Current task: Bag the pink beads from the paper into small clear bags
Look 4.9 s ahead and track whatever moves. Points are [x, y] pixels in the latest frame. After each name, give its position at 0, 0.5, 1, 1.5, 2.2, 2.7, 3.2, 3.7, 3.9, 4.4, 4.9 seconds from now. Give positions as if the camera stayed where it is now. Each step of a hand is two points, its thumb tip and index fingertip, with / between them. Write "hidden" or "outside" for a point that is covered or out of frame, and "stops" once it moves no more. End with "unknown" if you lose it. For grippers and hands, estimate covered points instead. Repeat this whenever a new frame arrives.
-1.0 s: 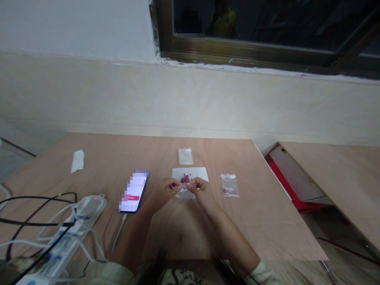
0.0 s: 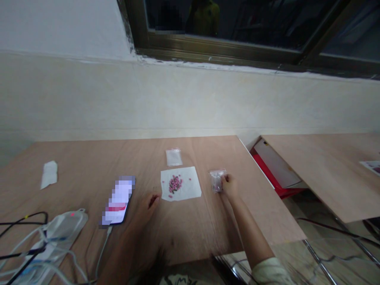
small clear zip bag: [174, 157] [174, 157] [173, 157] [181, 160] [165, 195] [164, 194] [163, 196] [160, 191] stops
left hand: [160, 198]/[161, 198] [159, 198]/[161, 198] [158, 199]/[162, 200] [158, 195]/[161, 194] [167, 200]/[163, 204] [158, 196]/[157, 198] [167, 207]/[167, 187] [165, 198]/[164, 183] [167, 197]/[166, 184] [163, 198]/[161, 183] [166, 195]/[163, 182]
right hand: [221, 175]/[222, 180] [226, 178]/[229, 177] [178, 165]/[173, 162] [186, 160]/[181, 161] [170, 195]/[171, 197] [173, 197]/[171, 202] [173, 190]/[173, 198] [192, 179]/[191, 180] [174, 181]/[173, 180] [183, 176]/[180, 176] [175, 177]/[175, 177]

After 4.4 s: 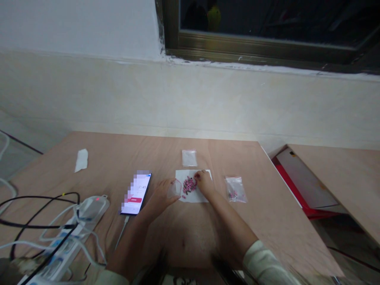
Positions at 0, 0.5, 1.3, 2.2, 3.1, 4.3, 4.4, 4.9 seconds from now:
right hand: [197, 178]/[194, 177] [190, 178]/[190, 178] [189, 178]/[189, 180] [188, 182]/[188, 181] [189, 183]/[187, 182] [196, 191]/[193, 189] [196, 190]/[193, 189] [188, 185]/[187, 186]

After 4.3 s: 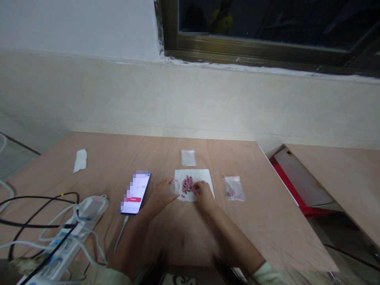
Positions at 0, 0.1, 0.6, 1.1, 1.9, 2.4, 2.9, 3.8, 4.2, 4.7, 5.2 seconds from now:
small clear zip bag: [174, 188] [174, 187] [177, 188] [172, 188] [178, 185] [183, 188] [182, 185] [175, 184] [175, 184] [180, 183] [183, 185]
left hand: [176, 194]/[174, 181] [175, 194]/[175, 182] [179, 195]/[177, 182] [175, 194]/[174, 180] [180, 193]/[178, 180] [177, 187]/[175, 177] [172, 186]/[176, 185] [165, 182]/[172, 183] [165, 182]/[172, 183] [169, 209]/[172, 195] unknown
right hand: [195, 190]/[192, 188] [195, 190]/[192, 188] [187, 184]/[186, 185] [192, 179]/[190, 179] [185, 179]/[184, 179] [188, 181]/[189, 185] [194, 175]/[192, 179] [194, 187]/[193, 184] [193, 189]/[191, 188] [196, 183]/[196, 184] [192, 177]/[190, 178]

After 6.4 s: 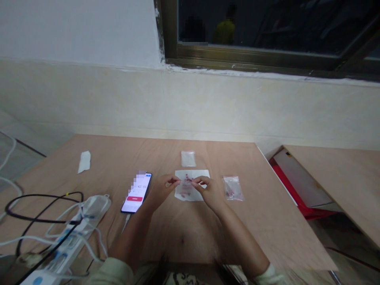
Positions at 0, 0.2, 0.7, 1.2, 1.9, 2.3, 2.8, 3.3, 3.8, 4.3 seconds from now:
small clear zip bag: [186, 188] [187, 190] [188, 191] [189, 191] [193, 190] [237, 183] [235, 185] [232, 186] stops
small clear zip bag: [188, 158] [188, 158] [188, 158] [188, 158] [188, 158] [188, 158] [188, 158] [188, 158] [188, 158] [194, 165]
left hand: [180, 183]/[180, 184] [181, 183]/[181, 185] [181, 183]/[181, 186] [184, 186]/[184, 189] [184, 186]/[185, 186] [175, 193]/[174, 195] [175, 193]/[175, 195] [175, 194]/[176, 196] [173, 196]/[175, 197] [174, 188]/[177, 186]
right hand: [194, 181]/[194, 184] [195, 181]/[195, 184] [195, 181]/[195, 185] [191, 183]/[191, 186] [196, 188]/[195, 192] [238, 180]/[238, 187] unknown

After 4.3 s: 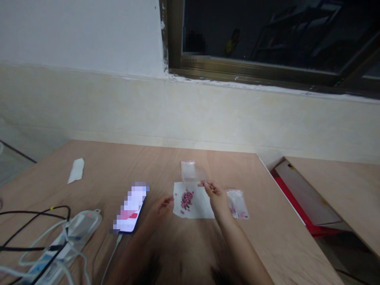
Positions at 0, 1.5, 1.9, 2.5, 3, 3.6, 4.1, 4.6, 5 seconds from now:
small clear zip bag: [196, 178] [181, 207] [181, 209] [178, 203] [180, 206] [180, 207] [178, 208] [175, 210] [173, 204]
left hand: [173, 204]/[176, 201] [181, 212]/[176, 217] [182, 212]/[181, 219] [182, 214]/[179, 220] [181, 213]/[178, 218] [169, 206]/[169, 210] [167, 214]/[182, 201] [178, 220]/[178, 201] [176, 213]/[176, 195]
right hand: [205, 183]/[200, 184] [185, 208]/[184, 212] [183, 208]/[183, 215] [184, 210]/[184, 214] [186, 211]/[185, 214] [188, 210]/[190, 214] [185, 214]/[187, 220] [191, 199]/[190, 205] [196, 192]/[193, 192]

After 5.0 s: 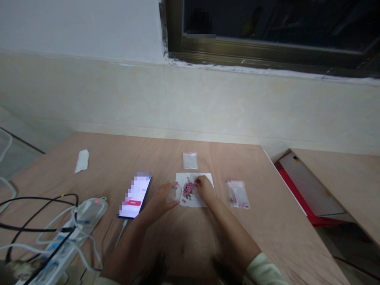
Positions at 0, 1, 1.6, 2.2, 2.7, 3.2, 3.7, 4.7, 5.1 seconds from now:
small clear zip bag: [175, 194] [174, 192] [172, 190] [172, 190] [172, 189] [173, 189] [172, 189] [179, 187] [180, 186]
right hand: [198, 183]/[195, 183] [190, 177]/[191, 176] [180, 180]/[180, 179] [179, 181]/[178, 181] [191, 179]/[192, 178] [194, 182]/[191, 180] [195, 183]/[193, 183] [186, 186]/[184, 191] [194, 179]/[191, 184]

